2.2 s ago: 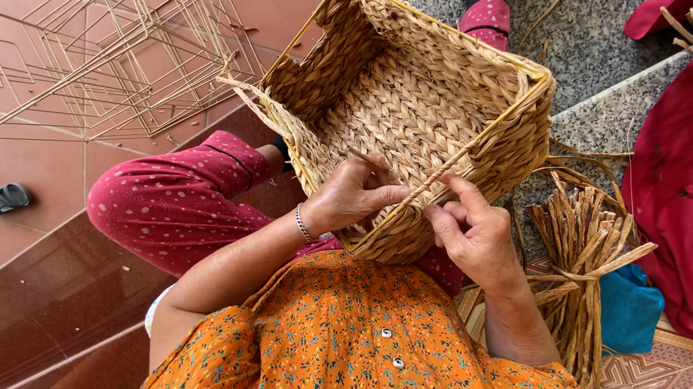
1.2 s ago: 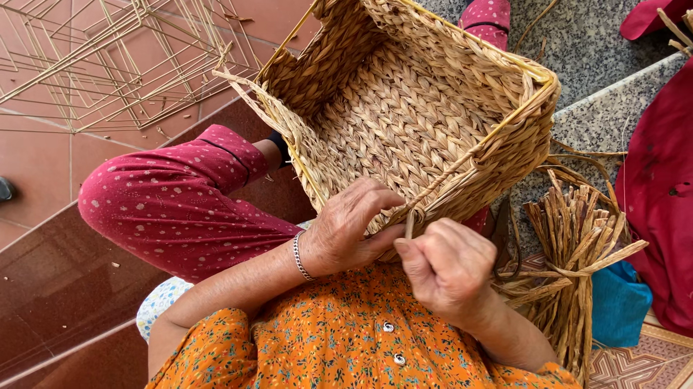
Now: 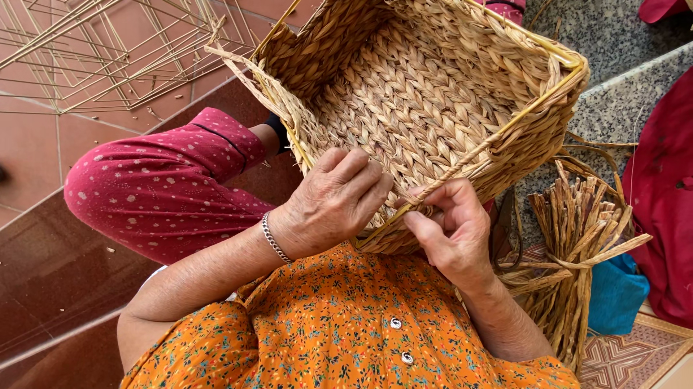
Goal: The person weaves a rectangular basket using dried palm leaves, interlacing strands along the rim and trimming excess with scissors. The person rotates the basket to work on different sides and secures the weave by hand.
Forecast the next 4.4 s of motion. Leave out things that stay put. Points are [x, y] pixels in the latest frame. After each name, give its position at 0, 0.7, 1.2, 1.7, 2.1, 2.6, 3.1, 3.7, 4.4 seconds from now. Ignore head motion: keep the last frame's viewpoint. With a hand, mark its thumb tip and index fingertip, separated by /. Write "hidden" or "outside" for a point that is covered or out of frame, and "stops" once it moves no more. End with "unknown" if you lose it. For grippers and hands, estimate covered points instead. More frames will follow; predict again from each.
rectangular woven basket: [417, 103] [417, 102] [418, 98] [417, 100] [416, 100] [421, 94] [427, 104] [447, 131] [556, 183]
short dried leaf strand: [403, 199] [398, 193] [401, 193] [396, 190] [401, 191] [440, 220] [446, 220] [422, 240] [422, 240]
long thin dried leaf strand: hidden hidden hidden hidden hidden hidden hidden [593, 166] [604, 180]
left hand: [372, 206]/[387, 173] [379, 182]/[384, 169] [388, 198]/[389, 178] [395, 202]/[396, 186] [398, 199]/[403, 177] [404, 227]/[409, 181] [392, 219]/[406, 188] [311, 172]/[319, 159] [350, 214]/[368, 169]
right hand: [413, 215]/[429, 197] [412, 215]/[432, 199] [406, 217]/[436, 197] [404, 216]/[424, 206] [403, 214]/[415, 208] [464, 238]/[463, 233] [439, 231]/[434, 231] [438, 227]/[438, 225] [531, 132]/[531, 136]

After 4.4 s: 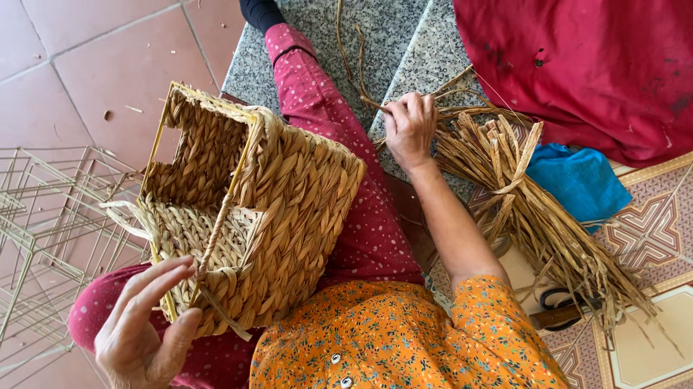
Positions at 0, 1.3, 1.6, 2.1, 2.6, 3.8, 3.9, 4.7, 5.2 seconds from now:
long thin dried leaf strand: [433, 111] [336, 193] [350, 196] [507, 209] [514, 223] stops
thick dried leaf strand: [449, 83] [449, 83] [449, 83] [449, 83] [428, 93] [416, 198] [437, 195] [442, 189] [446, 186]
dark metal scissors: [430, 192] [430, 192] [430, 192] [430, 192] [430, 192] [430, 192] [430, 192] [433, 214] [453, 234]
left hand: [196, 305]/[176, 270] [201, 193]/[204, 181] [217, 215]/[221, 196] [299, 241]/[306, 220] [297, 246]/[303, 225] [283, 226]/[281, 216] [312, 215]/[311, 205] [332, 187]/[346, 180] [329, 184]/[344, 177]
right hand: [385, 109]/[388, 112] [454, 170]/[462, 168] [462, 179]/[463, 176] [563, 239]/[567, 232] [411, 98]/[411, 87] [529, 173]/[540, 177] [543, 178]/[547, 180] [438, 219]/[443, 206] [483, 244]/[426, 219]

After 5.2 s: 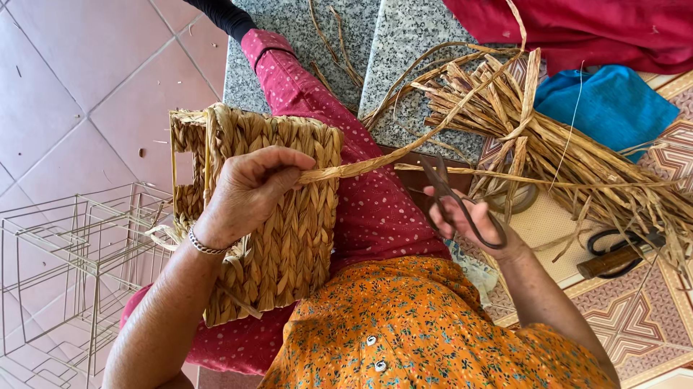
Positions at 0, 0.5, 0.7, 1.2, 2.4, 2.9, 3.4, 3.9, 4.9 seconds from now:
rectangular woven basket: [256, 211] [256, 211] [256, 211] [256, 211] [251, 203] [245, 207] stops
thick dried leaf strand: [406, 151] [390, 157] [343, 174] [332, 190] [190, 224] [189, 236] [188, 238] [186, 244] [225, 292]
dark metal scissors: [455, 203] [438, 191] [447, 187] [464, 168] stops
left hand: [297, 175]/[309, 166] [295, 180]/[308, 171] [291, 180]/[302, 172] [299, 208]/[311, 202] [258, 204]/[259, 196] [258, 212]/[269, 187] [240, 203]/[265, 191] [266, 197]/[281, 179] [271, 218]/[279, 218]
right hand: [482, 207]/[427, 193] [453, 178]/[411, 175] [462, 168]/[425, 170] [430, 187]/[422, 167] [278, 197]/[260, 195] [279, 201]/[251, 204] [281, 203]/[250, 207] [265, 209]/[258, 205] [329, 244]/[309, 223]

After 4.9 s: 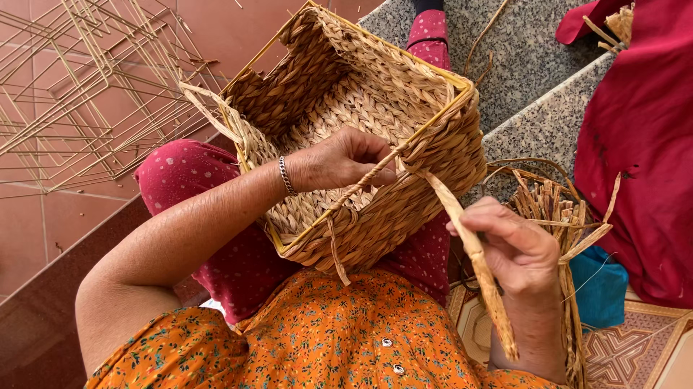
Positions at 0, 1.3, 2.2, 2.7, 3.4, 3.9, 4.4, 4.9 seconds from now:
rectangular woven basket: [352, 138] [348, 138] [358, 139] [360, 138] [366, 138] [373, 139] stops
thick dried leaf strand: [472, 246] [420, 170] [418, 173] [423, 178] [421, 171] [411, 221] [410, 212] [409, 228]
left hand: [393, 178]/[389, 181] [390, 151]/[405, 141] [392, 172]/[396, 160] [396, 179]/[400, 173] [401, 174]/[412, 153] [402, 197]/[408, 151] [402, 191]/[387, 183] [396, 186]/[381, 181]
right hand: [474, 251]/[471, 222] [419, 204]/[416, 193] [422, 201]/[410, 191] [431, 205]/[419, 190] [423, 203]/[432, 206] [420, 256]/[424, 254] [415, 235]/[427, 253] [406, 266]/[425, 279]

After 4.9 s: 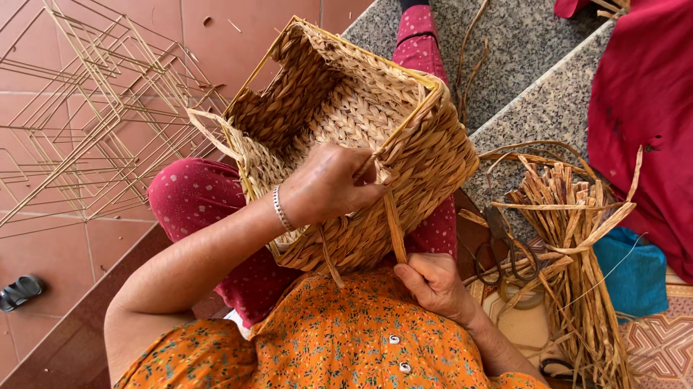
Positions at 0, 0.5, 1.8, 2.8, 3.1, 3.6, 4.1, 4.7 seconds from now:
rectangular woven basket: [346, 146] [351, 139] [332, 142] [338, 143] stops
thick dried leaf strand: [395, 229] [355, 218] [376, 152] [361, 155] [366, 169] [365, 176] [364, 175] [370, 169]
left hand: [377, 189]/[362, 185] [360, 218]/[352, 207] [354, 148]/[361, 171] [338, 126]/[334, 128] [363, 183]/[370, 179] [372, 191]/[371, 180] [367, 192]/[379, 187] [372, 191]/[379, 162]
right hand: [397, 267]/[418, 278] [398, 205]/[410, 183] [377, 217]/[383, 193] [378, 215]/[385, 193] [378, 214]/[383, 193] [380, 215]/[384, 195] [377, 215]/[390, 196] [387, 209]/[398, 211]

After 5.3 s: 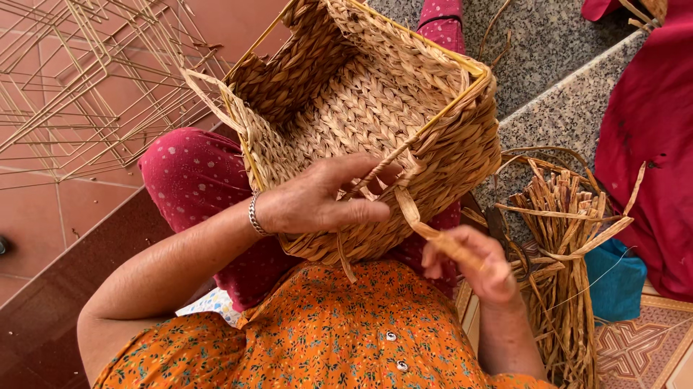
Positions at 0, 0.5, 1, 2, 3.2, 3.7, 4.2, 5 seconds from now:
thick dried leaf strand: [428, 232] [425, 228] [398, 211] [356, 207] [362, 171] [378, 176] [386, 184] [382, 224]
left hand: [380, 216]/[397, 176] [365, 208]/[388, 183] [366, 208]/[385, 181] [315, 163]/[339, 146] [340, 161]/[332, 162] [377, 190]/[386, 175] [373, 193]/[391, 174] [368, 277]/[389, 250]
right hand: [479, 273]/[433, 251] [451, 205]/[405, 227] [396, 229]/[409, 239] [371, 216]/[378, 176] [388, 216]/[387, 200] [397, 214]/[388, 201] [396, 205]/[408, 205] [395, 194]/[396, 180]

